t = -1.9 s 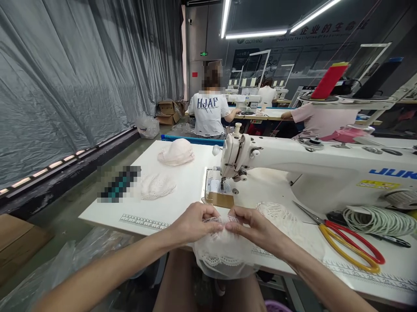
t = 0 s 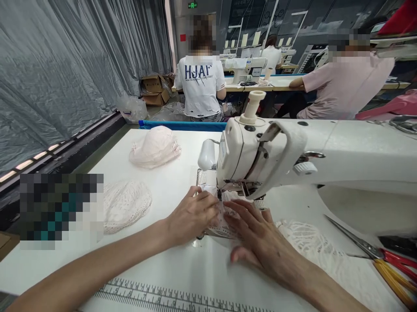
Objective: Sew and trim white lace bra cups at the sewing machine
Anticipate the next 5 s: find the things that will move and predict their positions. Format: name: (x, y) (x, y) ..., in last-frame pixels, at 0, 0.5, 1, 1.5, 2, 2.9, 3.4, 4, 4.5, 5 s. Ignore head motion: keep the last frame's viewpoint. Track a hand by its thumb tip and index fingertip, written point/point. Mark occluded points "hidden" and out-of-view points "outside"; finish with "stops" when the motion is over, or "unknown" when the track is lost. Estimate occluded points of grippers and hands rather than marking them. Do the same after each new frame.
white lace bra cup: (225, 217) (226, 213) (223, 215) (224, 209) (224, 210) (223, 208) (225, 207) (220, 196) (220, 195) (217, 191)
left hand: (219, 218)/(217, 213) (222, 227)/(215, 220) (207, 215)/(213, 222) (210, 223)/(210, 233) (208, 222)/(213, 228) (212, 225)/(215, 229) (215, 222)/(219, 223) (213, 209)/(219, 208) (211, 213)/(213, 218) (207, 203)/(214, 203)
right hand: (226, 250)/(224, 217) (235, 226)/(228, 225) (226, 229)/(226, 222) (235, 232)/(221, 234) (234, 234)/(222, 235) (234, 231)/(221, 230) (225, 256)/(224, 218) (224, 230)/(224, 203) (227, 241)/(225, 222) (228, 228)/(226, 211)

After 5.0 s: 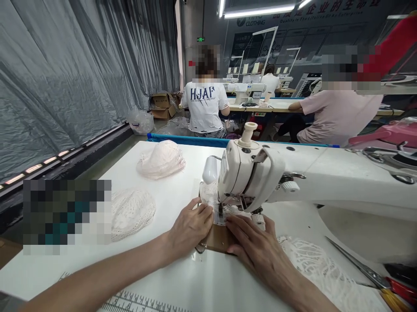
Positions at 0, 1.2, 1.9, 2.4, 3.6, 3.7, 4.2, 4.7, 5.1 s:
white lace bra cup: (218, 205) (179, 276) (181, 263) (180, 263) (192, 198) (191, 197) (196, 199) (195, 197) (196, 193)
left hand: (208, 216)/(215, 217) (206, 248)/(238, 241) (204, 223)/(210, 217) (204, 219)/(209, 215) (210, 208)/(211, 215) (210, 206)/(209, 215) (212, 230)/(218, 237) (211, 228)/(219, 232) (212, 223)/(222, 217)
right hand: (228, 242)/(226, 226) (234, 269)/(218, 266) (233, 253)/(221, 253) (230, 253)/(218, 250) (222, 245)/(219, 228) (222, 245)/(219, 228) (227, 247)/(220, 238) (226, 247)/(219, 232) (227, 241)/(221, 231)

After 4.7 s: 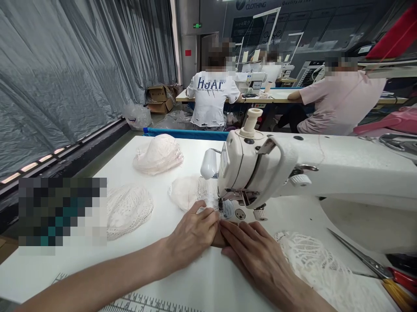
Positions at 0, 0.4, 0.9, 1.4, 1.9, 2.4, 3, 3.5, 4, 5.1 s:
white lace bra cup: (194, 192) (194, 188) (193, 190) (184, 289) hidden hidden outside outside outside outside
left hand: (211, 224)/(219, 227) (212, 218)/(222, 212) (176, 202)/(183, 197) (176, 290)/(175, 299) unknown
right hand: (226, 243)/(220, 228) (227, 237)/(222, 226) (240, 234)/(244, 244) (190, 297)/(185, 276) unknown

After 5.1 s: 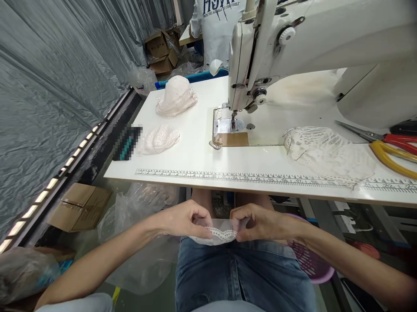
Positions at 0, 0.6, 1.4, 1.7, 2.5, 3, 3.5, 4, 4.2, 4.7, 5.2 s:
white lace bra cup: (216, 232) (272, 154) (252, 151) (250, 148) (250, 150) (249, 148) (248, 128) (247, 126) (247, 119) stops
left hand: (214, 238)/(211, 236) (242, 155)/(238, 156) (218, 147)/(239, 151) (219, 146)/(239, 148) (218, 148)/(239, 149) (219, 147)/(240, 147) (224, 130)/(242, 125) (225, 127)/(240, 123) (229, 125)/(238, 123) (229, 125)/(234, 127) (228, 125)/(228, 133)
right hand: (237, 241)/(236, 238) (288, 132)/(295, 140) (241, 130)/(239, 137) (243, 130)/(241, 139) (236, 129)/(237, 136) (249, 135)/(240, 135) (255, 117)/(246, 124) unknown

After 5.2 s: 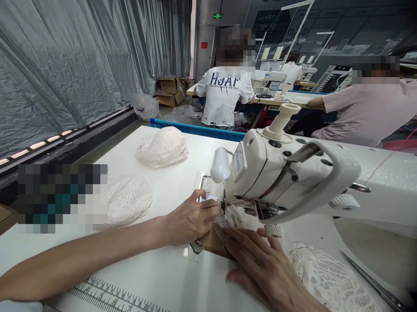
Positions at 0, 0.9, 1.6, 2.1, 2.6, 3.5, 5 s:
white lace bra cup: (238, 222) (239, 219) (227, 284) hidden outside outside (203, 246)
left hand: (214, 218)/(212, 225) (211, 211)/(217, 215) outside/(220, 270) unknown
right hand: (229, 271)/(223, 240) (229, 259)/(224, 232) outside unknown

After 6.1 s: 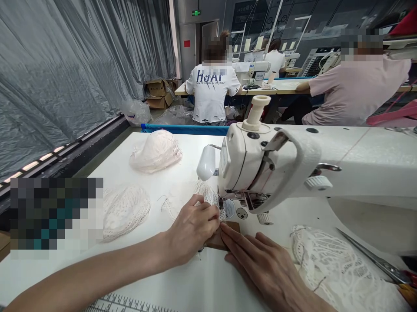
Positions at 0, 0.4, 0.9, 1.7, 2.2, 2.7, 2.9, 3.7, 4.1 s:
white lace bra cup: (199, 199) (199, 199) (198, 199) (197, 198) (198, 200) (198, 198) (199, 195) outside hidden
left hand: (217, 222)/(214, 231) (214, 227)/(215, 232) (209, 231)/(212, 237) (214, 221)/(212, 227) (212, 225)/(222, 222) (212, 225)/(223, 222) (211, 220)/(219, 217) outside unknown
right hand: (233, 249)/(221, 236) (233, 248)/(219, 233) (226, 251)/(219, 223) (225, 251)/(218, 224) (227, 253)/(220, 236) (229, 255)/(218, 235) (229, 255)/(219, 231) outside unknown

